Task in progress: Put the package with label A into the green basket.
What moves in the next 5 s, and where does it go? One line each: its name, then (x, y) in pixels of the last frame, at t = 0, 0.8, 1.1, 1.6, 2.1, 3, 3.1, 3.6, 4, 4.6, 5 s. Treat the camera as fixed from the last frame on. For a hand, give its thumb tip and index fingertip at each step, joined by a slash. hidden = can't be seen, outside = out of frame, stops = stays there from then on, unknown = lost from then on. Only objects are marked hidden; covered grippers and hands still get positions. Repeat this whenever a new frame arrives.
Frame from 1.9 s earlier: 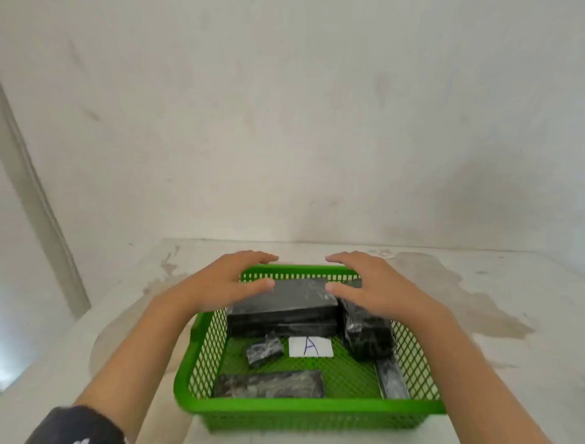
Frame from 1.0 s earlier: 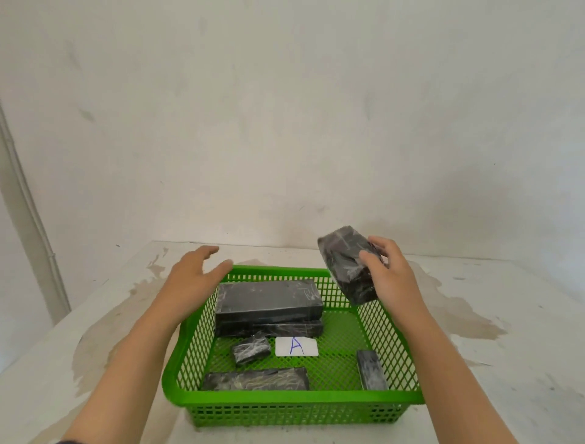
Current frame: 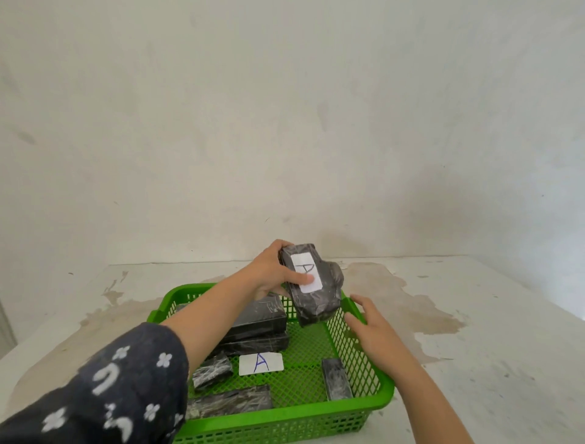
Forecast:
bulky black package with label A: (312, 282) (321, 319) (320, 327) (317, 334) (305, 323) stops
slim black package with green A label: (336, 379) (336, 379) (336, 379) (336, 379) (334, 387) (329, 323) (334, 322) (324, 294) (329, 367) (338, 379) (340, 385)
left hand: (312, 280)/(298, 251) (323, 313)/(306, 283) (317, 309)/(307, 285) (331, 312)/(330, 294) (253, 287)/(250, 269) (289, 327)/(309, 314) (286, 325)/(308, 310) (313, 276)/(306, 251) (323, 340)/(323, 334) (337, 374)/(340, 353) (326, 375)/(344, 377)
right hand: (343, 312)/(343, 295) (346, 312)/(347, 291) (345, 311)/(346, 291) (347, 305)/(353, 280) (316, 390)/(338, 373) (340, 317)/(317, 281) (335, 309)/(325, 287) (331, 305)/(339, 288) (361, 324)/(366, 309) (358, 330)/(360, 320) (358, 330)/(359, 321)

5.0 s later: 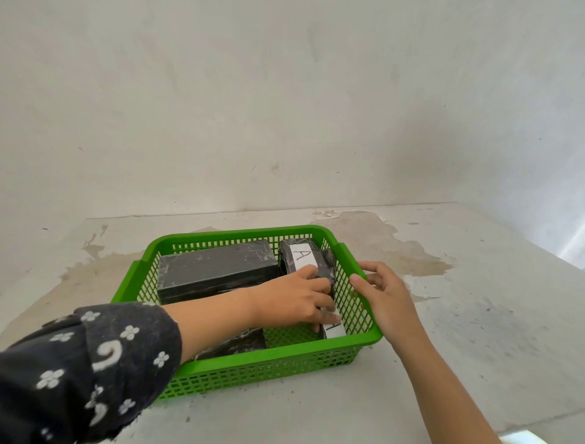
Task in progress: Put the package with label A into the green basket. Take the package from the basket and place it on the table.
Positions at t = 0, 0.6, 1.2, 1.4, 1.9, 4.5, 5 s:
large black box package with blue A label: (218, 270) (218, 270) (218, 270) (218, 270) (218, 270) (385, 275) (383, 267)
left hand: (318, 317)/(336, 318) (330, 331)/(330, 315) (331, 331)/(337, 327) (326, 324)/(335, 323) (173, 203)/(183, 197) unknown
right hand: (350, 273)/(353, 264) (351, 274)/(353, 264) (351, 273)/(352, 264) (352, 272)/(353, 263) (281, 257)/(278, 238) (408, 266)/(403, 271) (349, 270)/(348, 237)

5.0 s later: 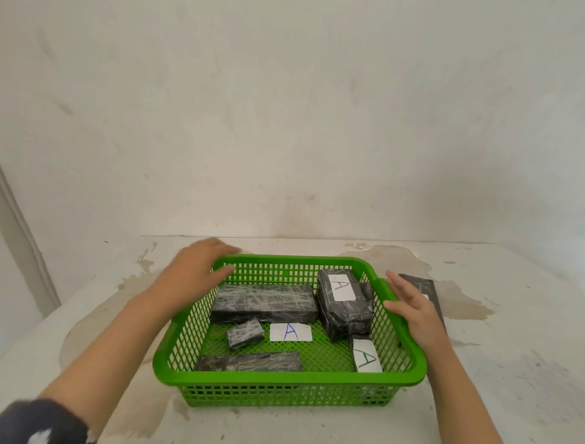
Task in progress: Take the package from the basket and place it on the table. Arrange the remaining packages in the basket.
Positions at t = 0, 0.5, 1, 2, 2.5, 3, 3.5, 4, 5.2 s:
long black package with black A label: (264, 303) (269, 304) (267, 287) (265, 297) (267, 303) stops
tiny black package with label A: (245, 334) (245, 334) (245, 334) (245, 334) (245, 334) (245, 334) (277, 293) (297, 303) (343, 355)
left hand: (236, 267)/(241, 248) (280, 326)/(284, 290) (274, 272)/(286, 270) (283, 311)/(300, 277) (279, 305)/(299, 288) (279, 305)/(273, 288) (281, 282)/(295, 272) (308, 289)/(313, 300) (338, 369)/(343, 346)
right hand: (383, 305)/(383, 272) (381, 309)/(372, 282) (380, 306)/(373, 281) (381, 304)/(375, 280) (380, 303)/(374, 278) (381, 304)/(373, 278) (381, 304)/(375, 280) (381, 303)/(373, 279) (379, 299)/(372, 295)

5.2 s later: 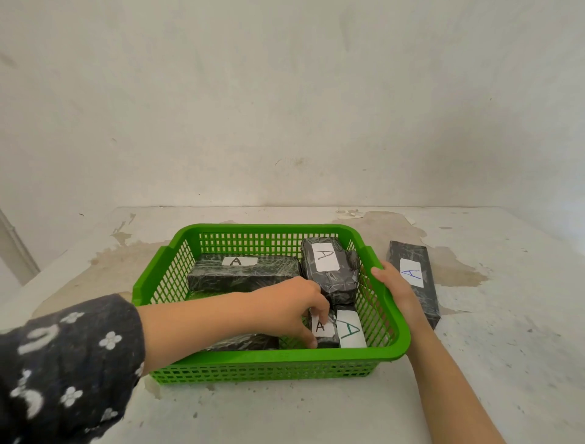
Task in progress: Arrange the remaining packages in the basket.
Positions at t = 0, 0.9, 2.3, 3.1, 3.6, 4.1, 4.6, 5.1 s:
tiny black package with label A: (324, 329) (311, 331) (311, 331) (311, 331) (311, 331) (314, 328) (316, 326) (316, 323)
flat black package with blue A label: (239, 343) (230, 314) (237, 234) (246, 297) (252, 344) (271, 346) stops
left hand: (319, 342)/(327, 319) (231, 333)/(242, 297) (208, 197)/(200, 179) (158, 250)/(158, 250) (163, 266)/(173, 261) (165, 261)/(155, 233) (294, 344)/(308, 331) (288, 351)/(312, 339)
right hand: (365, 268)/(358, 265) (371, 265)/(360, 255) (215, 230)/(216, 157) (275, 293)/(271, 289) (278, 343)/(283, 333) (302, 350)/(303, 339) (325, 328)/(301, 319) (316, 311)/(310, 312)

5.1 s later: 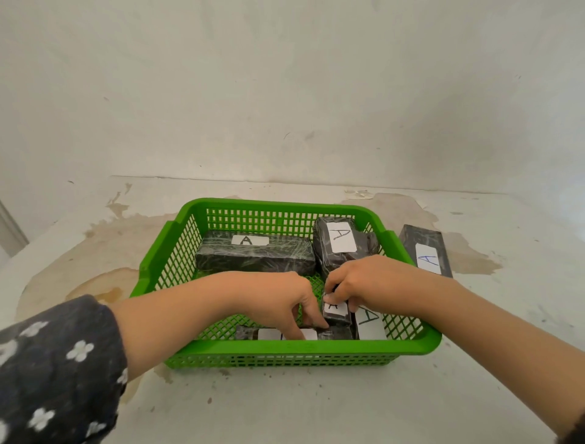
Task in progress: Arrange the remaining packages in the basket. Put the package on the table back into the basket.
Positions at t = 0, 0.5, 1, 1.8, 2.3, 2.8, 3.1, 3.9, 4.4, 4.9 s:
large black box package with blue A label: (427, 256) (427, 256) (427, 256) (435, 243) (321, 168) (254, 157) (280, 189) (247, 285) (256, 287) (259, 286)
left hand: (306, 337)/(329, 324) (319, 333)/(331, 318) (331, 306)/(336, 298) (194, 218)/(191, 200) (173, 233)/(185, 219) (246, 162)/(245, 127) (286, 171)/(288, 134) (255, 310)/(279, 251) (257, 302)/(281, 266) (258, 302)/(281, 266)
right hand: (334, 296)/(325, 296) (363, 294)/(335, 306) (353, 276)/(336, 264) (411, 252)/(439, 243) (311, 180)/(323, 155) (246, 211)/(289, 132) (294, 198)/(355, 126) (401, 271)/(392, 232) (400, 271)/(394, 232) (402, 270)/(380, 260)

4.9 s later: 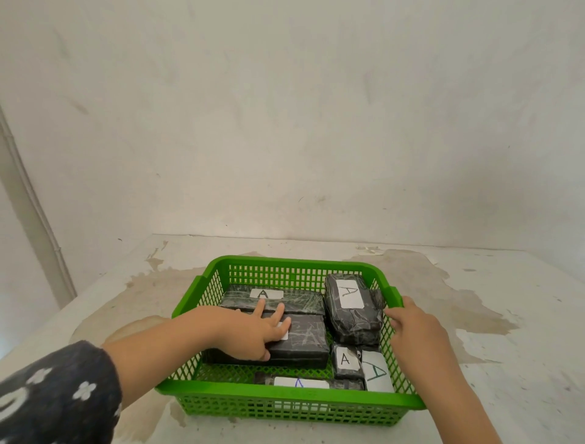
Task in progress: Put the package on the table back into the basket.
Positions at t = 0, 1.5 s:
green plastic basket: (294, 341) (301, 298)
large black box package with blue A label: (270, 337) (276, 299)
left hand: (267, 351)/(291, 318) (218, 315)/(220, 298)
right hand: (401, 325)/(381, 315) (394, 316)/(401, 292)

